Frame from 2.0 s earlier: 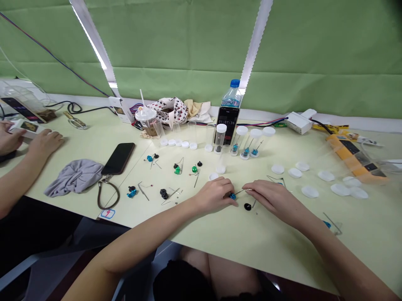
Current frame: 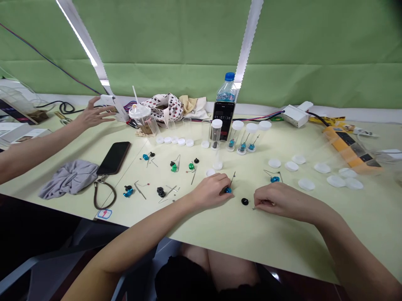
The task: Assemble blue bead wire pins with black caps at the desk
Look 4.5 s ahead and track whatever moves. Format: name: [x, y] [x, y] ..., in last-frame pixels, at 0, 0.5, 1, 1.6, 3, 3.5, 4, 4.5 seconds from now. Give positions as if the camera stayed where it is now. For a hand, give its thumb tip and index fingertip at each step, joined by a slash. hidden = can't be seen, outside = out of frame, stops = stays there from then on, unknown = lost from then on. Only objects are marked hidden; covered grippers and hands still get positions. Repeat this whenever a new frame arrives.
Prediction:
blue bead with bent wire pin: [229, 190] [229, 190] [229, 190] [230, 191] [229, 191] [229, 191] [230, 190] [227, 180]
small metal hex key: hidden [255, 208] [253, 202] [252, 196] [241, 180] stops
left hand: [234, 196]/[229, 192] [235, 198]/[229, 192] [235, 199]/[229, 192] [237, 201]/[229, 192] [234, 197]/[230, 191] [233, 197]/[230, 191] [234, 197]/[232, 192] [229, 185]/[229, 182]

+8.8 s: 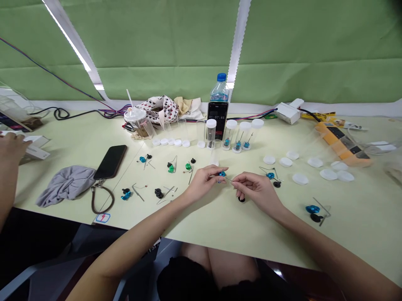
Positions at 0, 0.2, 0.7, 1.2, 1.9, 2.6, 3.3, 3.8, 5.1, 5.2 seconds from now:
left hand: [225, 178]/[231, 170] [227, 181]/[230, 173] [229, 184]/[224, 175] [230, 187]/[222, 178] [228, 183]/[224, 177] [229, 185]/[225, 179] [229, 185]/[226, 177] [230, 186]/[226, 178] [228, 183]/[227, 176] [228, 183]/[227, 176]
right hand: [235, 185]/[234, 186] [235, 184]/[234, 185] [235, 184]/[235, 186] [235, 184]/[235, 186] [240, 182]/[235, 182] [243, 181]/[235, 182] [238, 181]/[235, 187] [241, 182]/[239, 185] [234, 182]/[233, 187] [234, 182]/[233, 188]

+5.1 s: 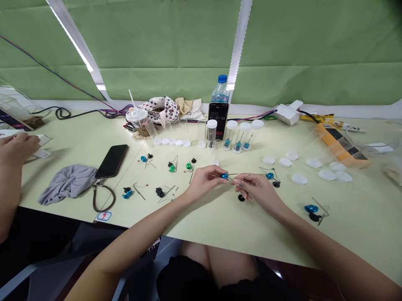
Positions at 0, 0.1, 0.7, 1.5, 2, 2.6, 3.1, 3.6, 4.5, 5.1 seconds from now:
blue bead with bent wire pin: [225, 176] [225, 176] [226, 178] [222, 169] stops
left hand: [228, 182]/[227, 175] [228, 182]/[227, 176] [228, 183]/[234, 178] [224, 174]/[225, 168] [224, 173]/[223, 167] [223, 171]/[223, 167] [222, 171]/[223, 166] [222, 170]/[223, 166] [223, 172]/[222, 166] [224, 174]/[223, 168]
right hand: [235, 181]/[233, 186] [235, 181]/[233, 187] [236, 186]/[237, 192] [244, 175]/[244, 179] [244, 177]/[241, 184] [237, 181]/[238, 182] [237, 182]/[229, 180] [237, 182]/[231, 183] [237, 184]/[231, 183] [239, 183]/[228, 180]

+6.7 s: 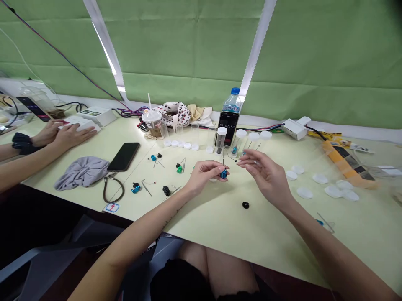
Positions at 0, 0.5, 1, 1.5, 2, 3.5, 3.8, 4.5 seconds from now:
blue bead with bent wire pin: [224, 173] [226, 175] [226, 177] [227, 177] [230, 180] stops
small metal hex key: [239, 162] [235, 180] [234, 179] [234, 180] [234, 179] [236, 180] [234, 180] [234, 187]
left hand: [226, 168]/[229, 170] [227, 171]/[230, 172] [227, 171]/[231, 172] [229, 173]/[233, 175] [232, 176]/[235, 179] [233, 180]/[235, 180] stops
right hand: [249, 167]/[245, 154] [241, 182]/[237, 182] [242, 182]/[234, 181] [242, 183]/[235, 183] [240, 185]/[233, 183] [242, 187]/[233, 181] [242, 189]/[231, 183] [235, 182]/[236, 180]

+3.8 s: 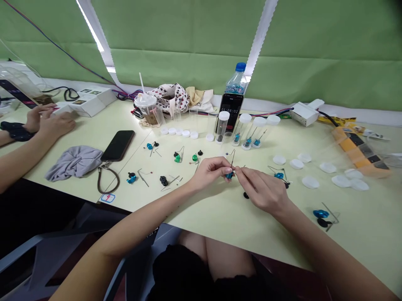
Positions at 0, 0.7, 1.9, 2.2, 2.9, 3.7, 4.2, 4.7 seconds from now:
blue bead with bent wire pin: [229, 175] [229, 173] [230, 175] [232, 176] [231, 174] [225, 167] [228, 172] [231, 176]
left hand: [233, 169]/[233, 172] [233, 169]/[234, 172] [237, 174]/[236, 176] [238, 178]/[238, 178] [234, 171]/[235, 172] [230, 164]/[228, 166] [234, 170]/[232, 173] [236, 173]/[234, 175]
right hand: [244, 180]/[232, 173] [236, 172]/[237, 170] [242, 174]/[238, 165] [246, 170]/[244, 162] [239, 169]/[236, 175] [229, 178]/[231, 182] [235, 174]/[243, 180] [247, 168]/[238, 166]

